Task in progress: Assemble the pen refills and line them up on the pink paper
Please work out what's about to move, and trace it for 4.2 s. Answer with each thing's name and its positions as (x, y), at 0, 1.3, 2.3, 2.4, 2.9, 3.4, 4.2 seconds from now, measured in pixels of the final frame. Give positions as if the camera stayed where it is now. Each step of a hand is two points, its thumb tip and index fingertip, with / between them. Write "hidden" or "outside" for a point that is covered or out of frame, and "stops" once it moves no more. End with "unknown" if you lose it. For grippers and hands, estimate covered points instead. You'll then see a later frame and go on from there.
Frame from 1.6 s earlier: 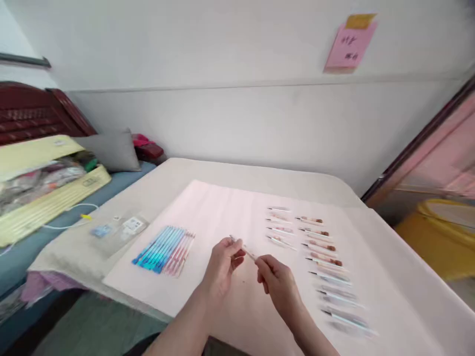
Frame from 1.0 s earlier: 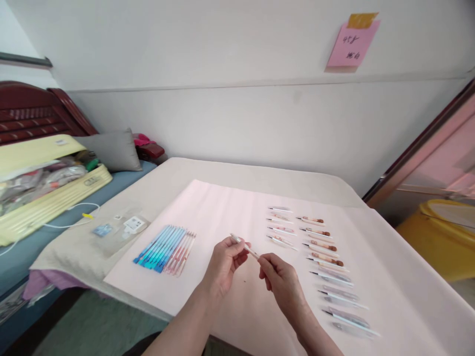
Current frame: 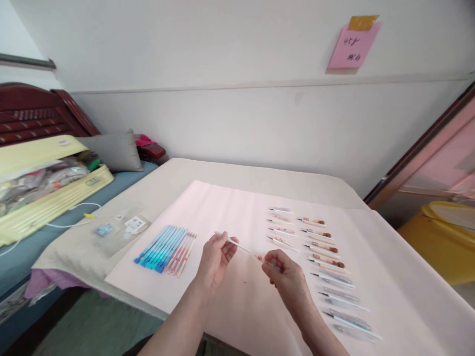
pink and white pen: (252, 255) (254, 257) (261, 268) (263, 268) (261, 271) (251, 260) (279, 256)
left hand: (227, 232)/(226, 236) (249, 248)/(248, 253) (266, 268)/(263, 268) (268, 268)/(264, 269) (267, 276)/(264, 272) (257, 260)/(254, 260) (259, 266)/(253, 261)
right hand: (264, 263)/(268, 264) (266, 262)/(270, 268) (260, 260)/(253, 264) (261, 260)/(253, 262) (260, 269)/(255, 270) (257, 261)/(254, 256) (282, 262)/(281, 252)

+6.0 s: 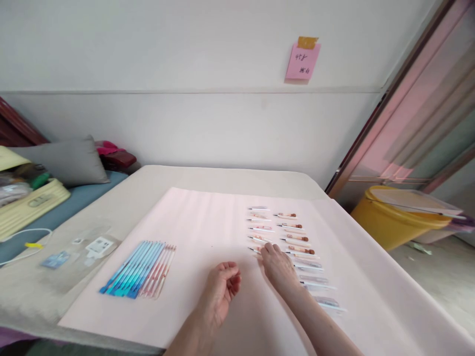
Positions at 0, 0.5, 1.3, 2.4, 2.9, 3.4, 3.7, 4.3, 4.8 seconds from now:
pink and white pen: (165, 272) (165, 272) (165, 272) (228, 258) (226, 254) (228, 257) stops
left hand: (238, 268)/(236, 264) (238, 268)/(236, 265) (201, 268)/(195, 252) (228, 251)/(227, 248) (225, 248)/(225, 245) (226, 248)/(224, 249) (225, 246)/(224, 243) (224, 246)/(222, 242) (221, 242)/(221, 249)
right hand: (269, 258)/(263, 257) (270, 256)/(263, 253) (255, 269)/(251, 268) (234, 271)/(232, 280) (238, 262)/(232, 278) (236, 271)/(239, 278) stops

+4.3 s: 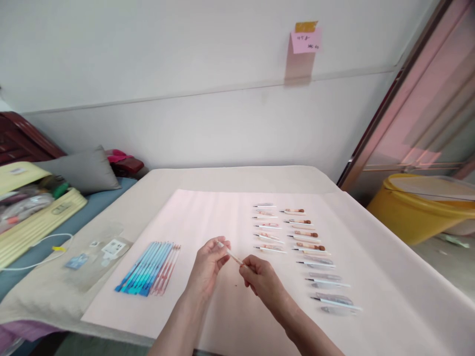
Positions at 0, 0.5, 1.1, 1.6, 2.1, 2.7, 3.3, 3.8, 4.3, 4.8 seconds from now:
pink and white pen: (232, 255) (233, 257) (234, 255) (235, 253) (238, 253) (250, 256) (240, 255) (239, 257) (239, 259) (245, 266)
left hand: (227, 245)/(225, 241) (224, 241)/(225, 248) (227, 245)/(228, 246) (214, 240)/(211, 240) (213, 241)/(209, 241) (219, 242)/(216, 244) (236, 251)/(235, 254) (237, 254)/(238, 256) (241, 261)/(242, 260) (251, 270)/(250, 272)
right hand: (243, 268)/(245, 276) (243, 267)/(246, 275) (245, 266)/(234, 253) (247, 264)/(239, 253) (250, 258)/(244, 258) (258, 255)/(259, 258) (249, 258)/(254, 265) (248, 264)/(251, 268) (245, 259)/(245, 271) (247, 265)/(251, 276)

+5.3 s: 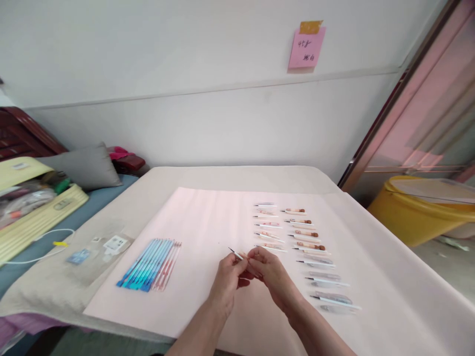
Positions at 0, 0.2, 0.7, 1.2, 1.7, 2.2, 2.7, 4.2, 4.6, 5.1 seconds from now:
pink and white pen: (243, 259) (242, 258) (246, 262) (265, 258) (267, 260) (265, 258) (263, 257) (271, 263) stops
pink and white pen: (171, 266) (171, 266) (171, 266) (171, 266) (171, 266) (171, 266) (171, 266) (167, 270) (225, 263) (233, 257)
left hand: (249, 257)/(249, 263) (247, 256)/(246, 261) (252, 261)/(244, 262) (239, 257)/(236, 255) (240, 257)/(237, 257) (240, 257)/(237, 257) (239, 256)/(237, 256) (195, 256)/(196, 247) (225, 256)/(224, 240) (232, 246)/(229, 252)
right hand: (249, 262)/(250, 262) (247, 260)/(243, 261) (250, 265)/(242, 264) (275, 263)/(267, 260) (282, 267)/(272, 256) (278, 265)/(271, 263) (279, 262)/(271, 262) (260, 271)/(256, 274) (243, 275)/(238, 273) (237, 266)/(240, 281)

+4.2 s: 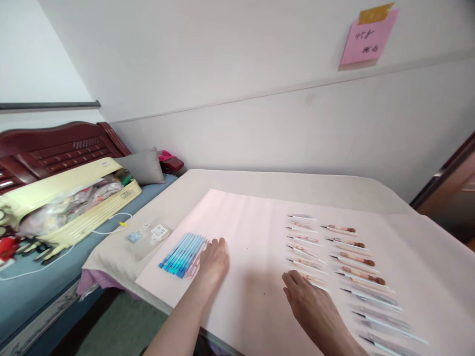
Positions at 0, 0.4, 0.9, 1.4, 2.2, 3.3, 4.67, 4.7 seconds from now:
pink and white pen: (200, 262) (255, 268) (265, 264) (268, 264) (269, 266) (268, 266) (263, 261) (263, 261)
left hand: (224, 255)/(225, 247) (255, 262)/(254, 246) (264, 253)/(259, 258) (262, 250)/(263, 254) (263, 252)/(259, 244) (264, 253)/(260, 246) (257, 246)/(257, 251) (256, 245)/(255, 250)
right hand: (294, 287)/(288, 290) (274, 286)/(268, 283) (267, 275)/(270, 292) (271, 273)/(271, 291) stops

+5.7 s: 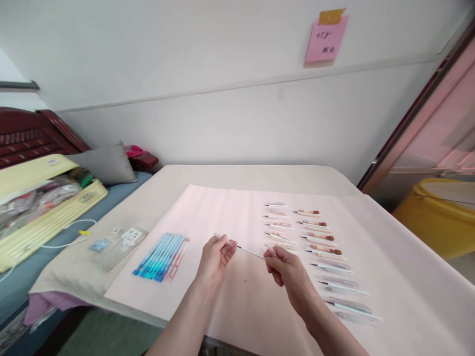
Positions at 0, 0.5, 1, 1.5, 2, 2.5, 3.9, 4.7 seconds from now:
pink and white pen: (258, 256) (252, 256) (251, 257) (257, 265) (259, 265) (270, 268) (293, 281) (286, 282)
left hand: (229, 235)/(226, 239) (252, 252)/(250, 256) (253, 258)/(250, 259) (265, 272)/(268, 272) (269, 283)/(274, 270) (263, 263)/(260, 264) (285, 288)/(282, 271) (215, 250)/(214, 244)
right hand: (267, 260)/(270, 262) (259, 257)/(265, 267) (257, 261)/(262, 269) (255, 258)/(262, 274) (257, 261)/(259, 275) (264, 268)/(267, 281) (312, 251)/(317, 261) (293, 257)/(300, 269)

